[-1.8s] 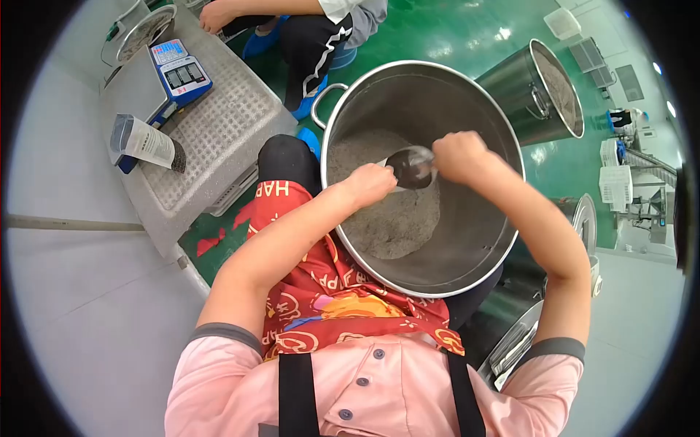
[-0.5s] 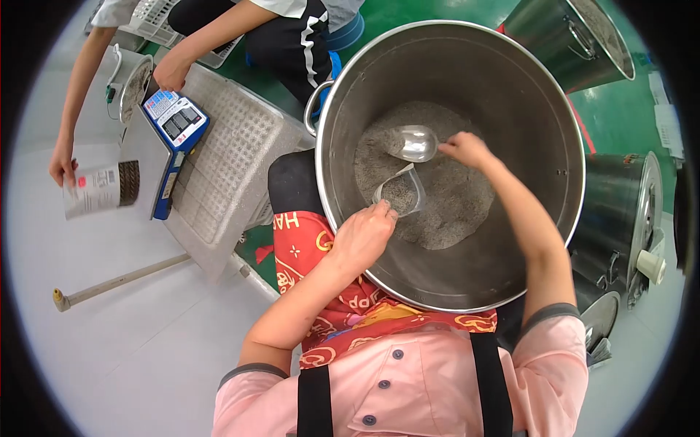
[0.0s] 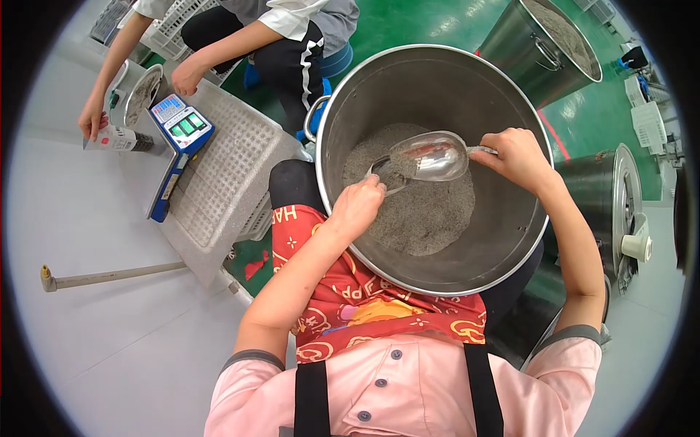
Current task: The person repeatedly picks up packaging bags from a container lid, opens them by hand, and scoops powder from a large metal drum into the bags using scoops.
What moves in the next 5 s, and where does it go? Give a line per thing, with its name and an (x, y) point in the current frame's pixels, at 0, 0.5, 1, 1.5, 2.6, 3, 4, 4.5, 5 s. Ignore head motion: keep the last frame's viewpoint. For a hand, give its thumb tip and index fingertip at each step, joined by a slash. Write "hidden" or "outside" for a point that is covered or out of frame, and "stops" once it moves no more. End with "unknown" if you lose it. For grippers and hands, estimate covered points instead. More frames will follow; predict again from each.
metal scoop: (433, 157) (462, 178) (425, 225) stops
white and brown pouch: (387, 176) (391, 176) (390, 183) (403, 216) (268, 179) (178, 189) stops
left hand: (372, 196)/(375, 193) (376, 190)/(379, 187) (379, 190)/(382, 187) (393, 229)/(399, 226) (185, 304)/(168, 300) (157, 210)/(152, 210) (419, 270)/(437, 229) (413, 282)/(422, 245) (424, 229)/(449, 198)
right hand: (476, 155)/(493, 153) (477, 178)/(483, 175) (435, 232)/(437, 230) (430, 210)/(423, 218) (407, 239)/(410, 233) (407, 239)/(395, 222) (417, 237)/(419, 227) (401, 269)/(402, 263) (530, 261)/(556, 242)

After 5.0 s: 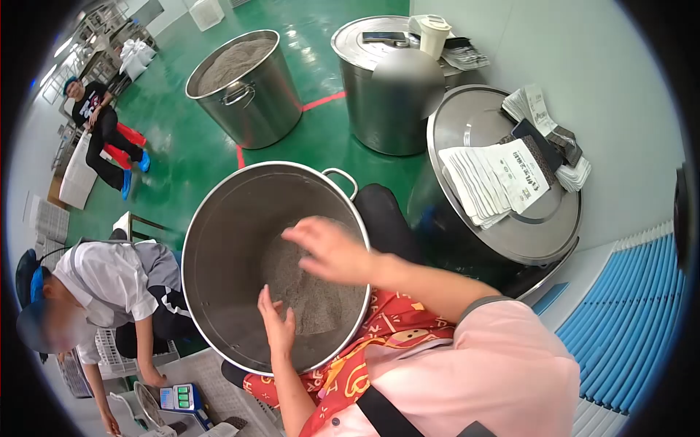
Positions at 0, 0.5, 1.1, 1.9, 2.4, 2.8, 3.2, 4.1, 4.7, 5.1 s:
white and brown pouch: (518, 173) (517, 170) (395, 110) (283, 332) (234, 337) (237, 343) (234, 345) (228, 362) (213, 371) (208, 361)
left hand: (289, 315)/(268, 289) (303, 322)/(289, 301) (287, 310)/(272, 295) (267, 329)/(275, 320) (243, 321)/(252, 317) (230, 322)/(248, 319) (229, 333)/(248, 335) (212, 344)/(235, 344) (220, 368)/(236, 369) (225, 357)/(232, 354)
right hand: (308, 263)/(292, 235) (509, 191)/(517, 183) (410, 114)/(416, 122) (267, 342)/(277, 334) (237, 314)/(263, 328) (226, 310)/(249, 319) (241, 326)/(259, 323) (231, 336)/(243, 351) (218, 356)/(246, 367) (221, 347)/(244, 349)

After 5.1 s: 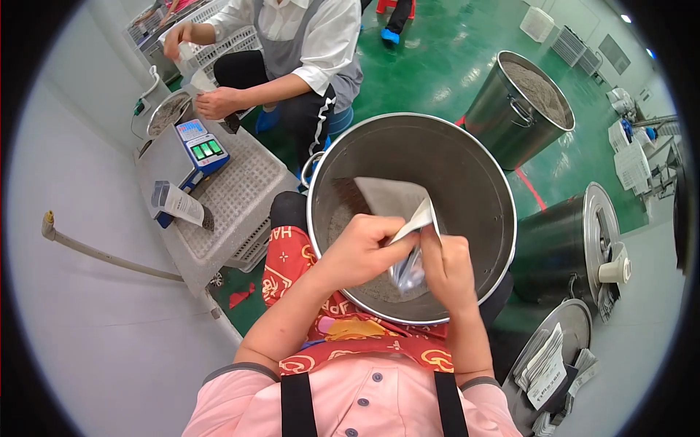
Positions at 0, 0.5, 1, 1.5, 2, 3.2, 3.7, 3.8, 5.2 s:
metal scoop: (406, 275) (406, 275) (406, 275) (406, 275) (406, 275) (406, 275) (406, 275) (406, 275) (417, 244)
white and brown pouch: (388, 219) (381, 174) (457, 225) (456, 266) (424, 263) (355, 184) (360, 180) (358, 184) (345, 201)
left hand: (412, 242)/(408, 245) (376, 215)/(374, 210) (445, 298)/(444, 295) (397, 222)/(397, 210) (370, 216)/(372, 221) (345, 211)/(342, 202) (343, 205)/(341, 199) (344, 209)/(339, 205) (336, 230)/(339, 219)
right hand: (423, 236)/(423, 258) (410, 231)/(410, 231) (447, 215)/(443, 196) (416, 256)/(435, 220) (442, 288)/(450, 257) (591, 177)/(592, 149) (571, 175)/(559, 155) (498, 175)/(487, 162) (428, 245)/(431, 247)

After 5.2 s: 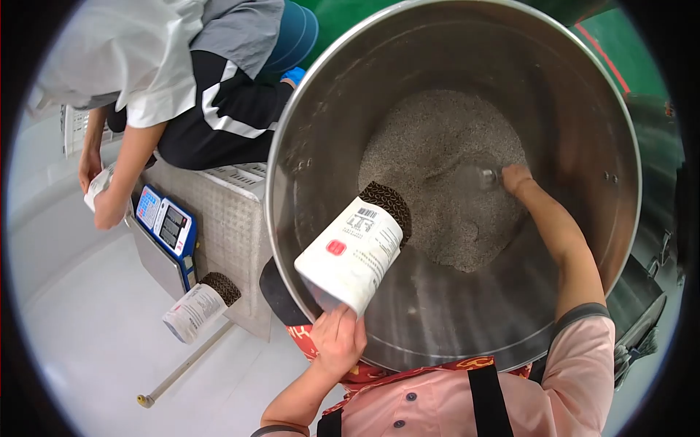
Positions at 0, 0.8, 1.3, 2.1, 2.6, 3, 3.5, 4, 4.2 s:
metal scoop: (483, 177) (426, 199) (430, 284) (480, 281) (447, 325) (431, 347) (504, 228) (485, 236) (499, 324)
white and brown pouch: (354, 249) (358, 244) (376, 279) (433, 299) (433, 289) (430, 289) (436, 284) (443, 286) (443, 287)
left hand: (356, 316)/(353, 308) (354, 319)/(353, 308) (371, 312)/(370, 304) (424, 305)/(420, 298) (424, 300)/(422, 293) (417, 299)/(421, 294) (411, 300)/(416, 297) (418, 307)/(420, 302) (419, 305)/(421, 303)
right hand: (499, 180)/(503, 178) (436, 201)/(433, 196) (477, 279)/(474, 253) (539, 276)/(545, 259) (490, 311)/(504, 308) (486, 344)/(492, 342) (514, 225)/(515, 213) (491, 245)/(491, 239) (456, 330)/(456, 326)

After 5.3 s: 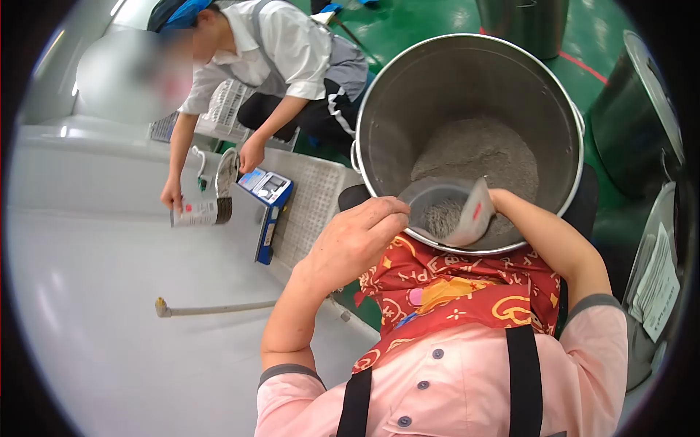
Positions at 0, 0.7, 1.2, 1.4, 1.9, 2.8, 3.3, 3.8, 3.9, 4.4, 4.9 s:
metal scoop: hidden (497, 212) (495, 220) (495, 221) (502, 213) (512, 182) (467, 153) (496, 233) (503, 225) (503, 242) (502, 237)
white and brown pouch: (446, 212) (252, 247) (214, 233) (254, 235) (263, 199) (438, 184) (444, 180) (441, 178) (441, 177) (439, 169) (258, 202)
left hand: (393, 234)/(399, 224) (195, 250)/(194, 256) (183, 236)/(183, 242) (213, 237)/(212, 242) (242, 210)/(242, 210) (418, 193)/(421, 187) (421, 191)/(426, 186) (421, 188)/(422, 186) (420, 189)/(422, 187) (416, 196)/(418, 192) (204, 227)/(199, 227)
right hand: (455, 218)/(448, 214) (469, 244)/(476, 243) (464, 256)/(471, 253) (464, 255)/(469, 253) (498, 203)/(502, 199) (525, 166)/(529, 160) (489, 133)/(501, 125) (515, 220)/(515, 215) (516, 222)/(517, 218) (519, 237)/(520, 236) (516, 232)/(518, 230)

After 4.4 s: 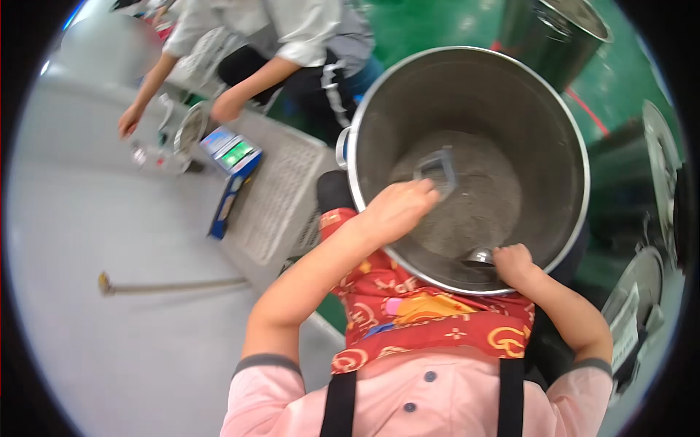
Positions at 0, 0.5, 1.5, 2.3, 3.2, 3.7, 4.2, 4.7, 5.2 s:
metal scoop: (477, 258) (476, 250) (474, 252) (455, 243) (460, 240) stops
white and brown pouch: (435, 175) (228, 180) (231, 226) stops
left hand: (420, 206)/(423, 203) (162, 219)/(156, 219) (367, 210)/(385, 182) (419, 219)/(426, 205) (418, 215)/(430, 188) (423, 220)/(430, 201) (421, 222)/(427, 207) (426, 222)/(431, 206) (427, 218)/(429, 202)
right hand: (500, 261)/(500, 259) (496, 254)/(498, 252) (494, 260)/(495, 261) (473, 257)/(475, 255) (468, 235)/(466, 220) (556, 259)/(563, 256) (614, 345)/(619, 347) (614, 343)/(616, 340) (630, 336)/(631, 334)

